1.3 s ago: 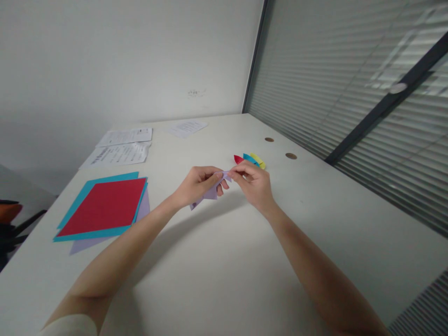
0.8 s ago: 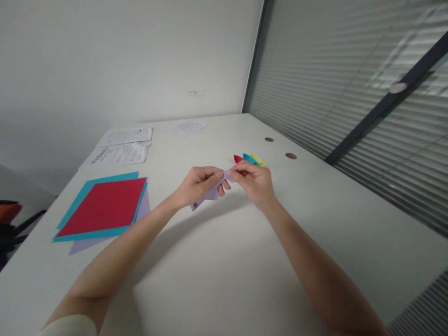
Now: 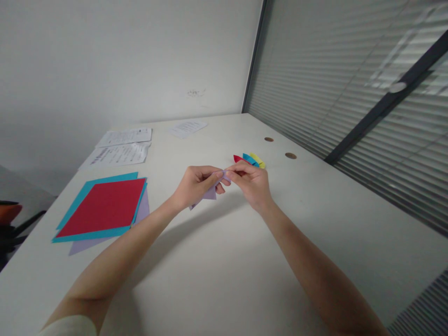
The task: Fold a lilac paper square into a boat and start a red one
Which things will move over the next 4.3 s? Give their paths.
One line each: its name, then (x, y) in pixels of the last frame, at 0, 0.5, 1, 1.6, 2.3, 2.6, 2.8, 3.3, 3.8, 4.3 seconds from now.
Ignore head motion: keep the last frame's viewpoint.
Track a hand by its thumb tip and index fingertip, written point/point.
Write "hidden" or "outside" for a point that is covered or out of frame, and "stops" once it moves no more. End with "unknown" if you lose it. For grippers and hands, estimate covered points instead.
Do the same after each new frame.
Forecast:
lilac folded paper boat: (211, 192) (210, 180) (199, 200) (204, 202) (204, 203) (203, 201) (206, 198) (203, 203) (204, 202) (217, 180)
left hand: (227, 174)/(227, 182) (226, 176)/(226, 182) (224, 181)/(221, 188) (222, 182)/(228, 192) (226, 187)/(228, 194) (227, 185)/(227, 194) (227, 181)/(227, 190) (227, 187)/(224, 194) (227, 187)/(226, 192) (223, 184)/(224, 170)
right hand: (226, 173)/(226, 173) (226, 172)/(227, 175) (225, 184)/(221, 180) (225, 183)/(220, 180) (225, 183)/(219, 183) (224, 183)/(220, 182) (225, 179)/(223, 176) (224, 181)/(227, 186) (224, 180)/(226, 186) (230, 167)/(233, 172)

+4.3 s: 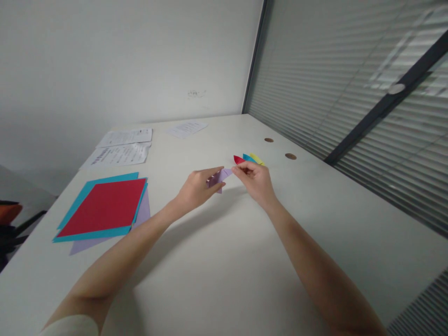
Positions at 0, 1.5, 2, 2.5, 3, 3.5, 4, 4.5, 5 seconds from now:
lilac folded paper boat: (218, 180) (222, 184) (222, 188) (221, 190) (220, 190) (225, 190) (211, 163) (218, 164) (216, 168)
left hand: (224, 184)/(225, 170) (221, 175)/(219, 165) (215, 179)/(216, 159) (215, 182)/(222, 155) (218, 180)/(215, 157) (218, 184)/(221, 164) (205, 167)/(197, 150) (209, 169)/(202, 153) (210, 172)/(203, 157)
right hand: (231, 167)/(233, 173) (228, 172)/(227, 167) (225, 179)/(218, 171) (223, 181)/(220, 173) (225, 180)/(222, 171) (224, 178)/(224, 170) (245, 158)/(244, 161) (234, 169)/(233, 163) (235, 172)/(236, 167)

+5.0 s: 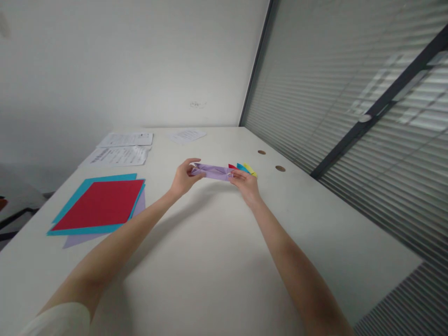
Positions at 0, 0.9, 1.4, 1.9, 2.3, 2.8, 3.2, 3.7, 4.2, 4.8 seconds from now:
lilac folded paper boat: (212, 173) (214, 179) (211, 203) (210, 199) (209, 201) (211, 206) (218, 191) (216, 192) (212, 194) (213, 199)
left hand: (207, 175)/(201, 162) (205, 175)/(203, 165) (205, 189)/(215, 174) (207, 185)/(213, 175) (213, 185)/(215, 178) (214, 184)/(213, 181) (214, 185)/(212, 171) (213, 178)/(210, 178) (213, 177)/(213, 176) (214, 184)/(216, 180)
right hand: (228, 177)/(230, 173) (227, 174)/(223, 176) (215, 183)/(213, 179) (216, 181)/(212, 178) (216, 181)/(215, 178) (213, 187)/(210, 184) (221, 177)/(221, 174) (224, 175)/(223, 173) (221, 178)/(216, 178) (220, 182)/(215, 178)

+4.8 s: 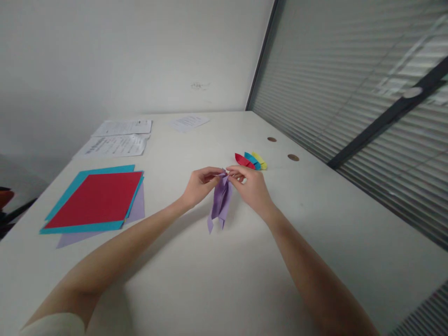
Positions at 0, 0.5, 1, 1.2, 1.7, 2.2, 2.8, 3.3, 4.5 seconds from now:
lilac folded paper boat: (221, 198) (218, 200) (217, 199) (219, 198) (224, 200) (222, 199) (216, 197) (211, 194) (222, 190)
left hand: (223, 179)/(224, 174) (226, 184)/(227, 178) (218, 178)/(217, 172) (220, 178)/(218, 173) (221, 180)/(221, 176) (222, 176)/(217, 172) (218, 175)/(216, 176) (218, 171)/(213, 171) (219, 165)/(217, 167)
right hand: (229, 177)/(224, 172) (229, 180)/(230, 177) (222, 180)/(223, 180) (223, 179)/(222, 178) (226, 177)/(222, 178) (223, 178)/(220, 180) (220, 180)/(217, 179) (218, 182)/(213, 175) (223, 178)/(221, 170)

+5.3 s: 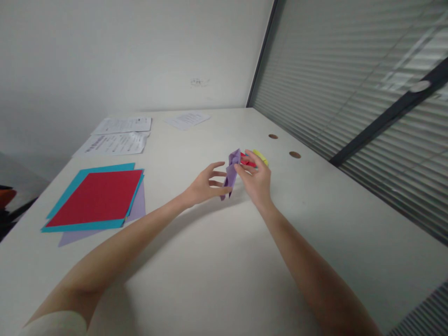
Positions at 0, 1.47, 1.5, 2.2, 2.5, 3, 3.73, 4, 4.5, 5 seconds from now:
lilac folded paper boat: (231, 174) (216, 157) (216, 157) (213, 156) (213, 157) (213, 156) (212, 159) (212, 159) (210, 159) (208, 157)
left hand: (231, 188)/(226, 164) (225, 175)/(219, 167) (224, 175)/(219, 168) (221, 178)/(217, 170) (222, 179)/(216, 170) (220, 176)/(215, 165) (221, 176)/(222, 172) (223, 176)/(223, 173) (221, 175)/(219, 174) (219, 175)/(219, 174)
right hand: (235, 164)/(242, 151) (220, 178)/(220, 160) (220, 179)/(220, 161) (224, 175)/(219, 177) (222, 177)/(217, 175) (223, 176)/(218, 174) (226, 175)/(223, 180) (225, 176)/(223, 181) (222, 181)/(213, 180) (222, 180)/(216, 176)

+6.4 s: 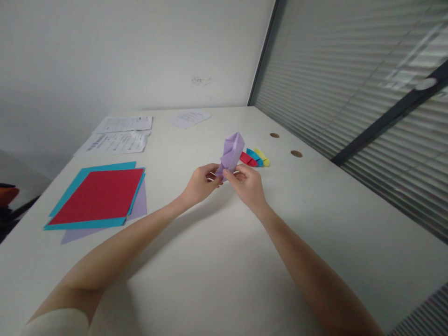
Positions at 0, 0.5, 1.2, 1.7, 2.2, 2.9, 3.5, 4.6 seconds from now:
lilac folded paper boat: (230, 155) (231, 159) (238, 155) (230, 159) (227, 167) (219, 192) stops
left hand: (223, 179)/(226, 175) (221, 180)/(222, 171) (220, 176)/(222, 162) (225, 187)/(228, 180) (219, 173)/(218, 163) (210, 193)/(213, 190) (213, 196)/(214, 195) (209, 192)/(209, 187)
right hand: (224, 171)/(226, 175) (224, 172)/(225, 172) (231, 164)/(231, 168) (229, 167)/(229, 176) (228, 172)/(225, 177) (223, 196)/(219, 194) (227, 201)/(225, 191) (229, 192)/(226, 193)

